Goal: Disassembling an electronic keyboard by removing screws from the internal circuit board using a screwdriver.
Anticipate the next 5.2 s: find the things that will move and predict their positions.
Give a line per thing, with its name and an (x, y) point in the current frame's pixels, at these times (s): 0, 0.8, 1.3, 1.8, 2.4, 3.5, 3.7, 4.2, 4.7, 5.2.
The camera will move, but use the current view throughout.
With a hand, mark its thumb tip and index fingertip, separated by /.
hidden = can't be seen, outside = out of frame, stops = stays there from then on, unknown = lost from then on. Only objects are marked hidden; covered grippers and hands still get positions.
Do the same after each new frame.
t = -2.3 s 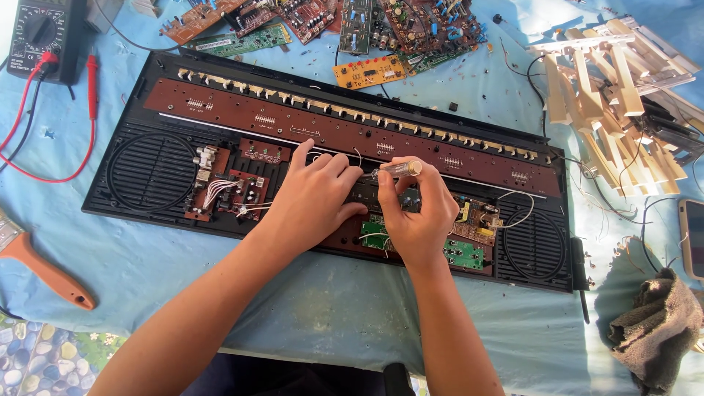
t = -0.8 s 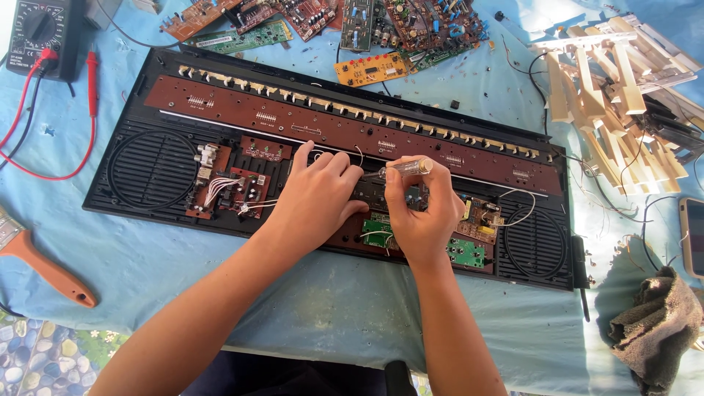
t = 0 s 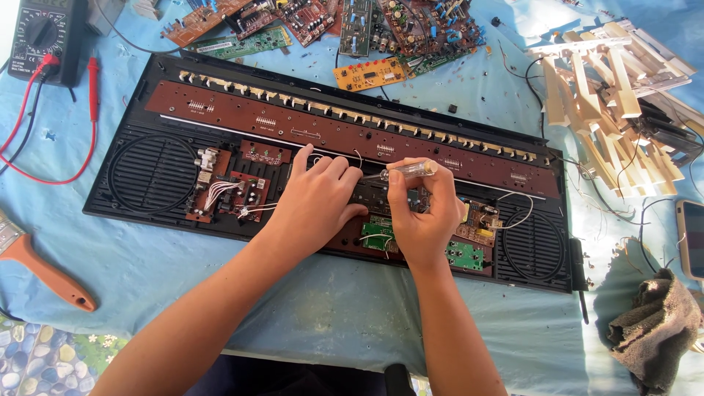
clear-handled screwdriver: (403, 172) (398, 172) (396, 171) (395, 171) (398, 170) (393, 171) (395, 171) (417, 175) (408, 172) (409, 174)
right hand: (395, 169)/(406, 165) (391, 170)/(401, 164) (389, 171)/(399, 163) (387, 170)/(396, 163) (389, 170)/(399, 163) (385, 168)/(396, 158) (385, 169)/(395, 160) (412, 170)/(420, 167) (405, 169)/(413, 165) (404, 172)/(412, 166)

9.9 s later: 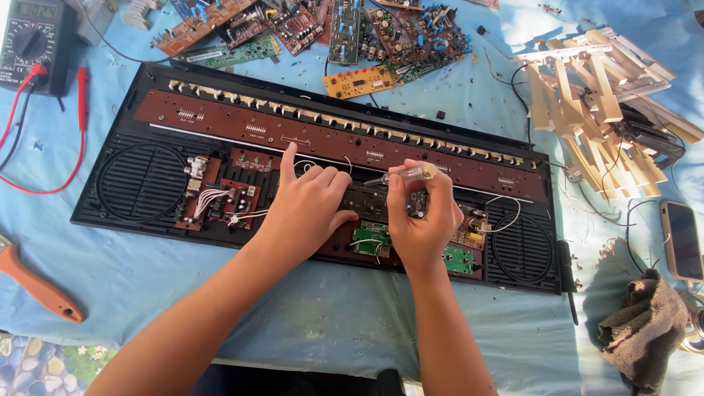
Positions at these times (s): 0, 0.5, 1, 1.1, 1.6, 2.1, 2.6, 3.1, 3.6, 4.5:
clear-handled screwdriver: (403, 176) (399, 177) (389, 173) (394, 177) (384, 174) (392, 178) (387, 172) (399, 175) (391, 171) (389, 171)
right hand: (395, 174)/(405, 165) (391, 176)/(401, 166) (383, 175)/(391, 166) (387, 177)/(397, 164) (378, 175)/(385, 166) (384, 178)/(394, 165) (381, 174)/(390, 166) (393, 175)/(403, 167) (385, 172)/(394, 163) (384, 173)/(395, 164)

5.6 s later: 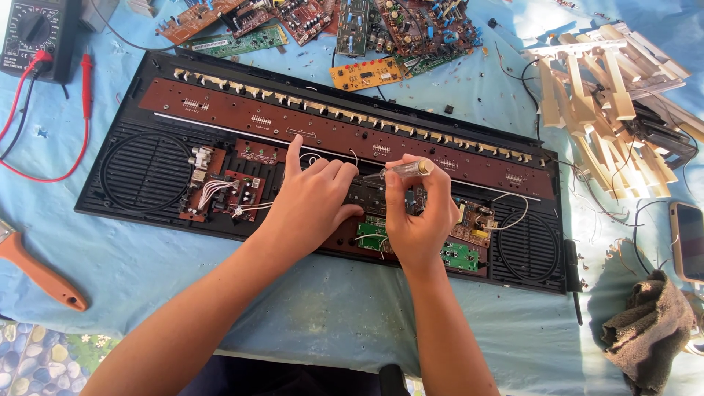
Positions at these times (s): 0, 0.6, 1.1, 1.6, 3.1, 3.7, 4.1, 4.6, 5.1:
clear-handled screwdriver: (399, 171) (393, 168) (390, 167) (481, 182) (452, 162) (453, 166) stops
left hand: (356, 212)/(349, 176) (355, 212)/(349, 175) (356, 212)/(349, 175) (357, 212)/(353, 173) (366, 194)/(357, 156) stops
right hand: (392, 171)/(404, 161) (385, 170)/(396, 160) (381, 170)/(392, 158) (480, 181)/(543, 174) (448, 156)/(450, 156) (448, 156)/(448, 155) (454, 154)/(452, 155) stops

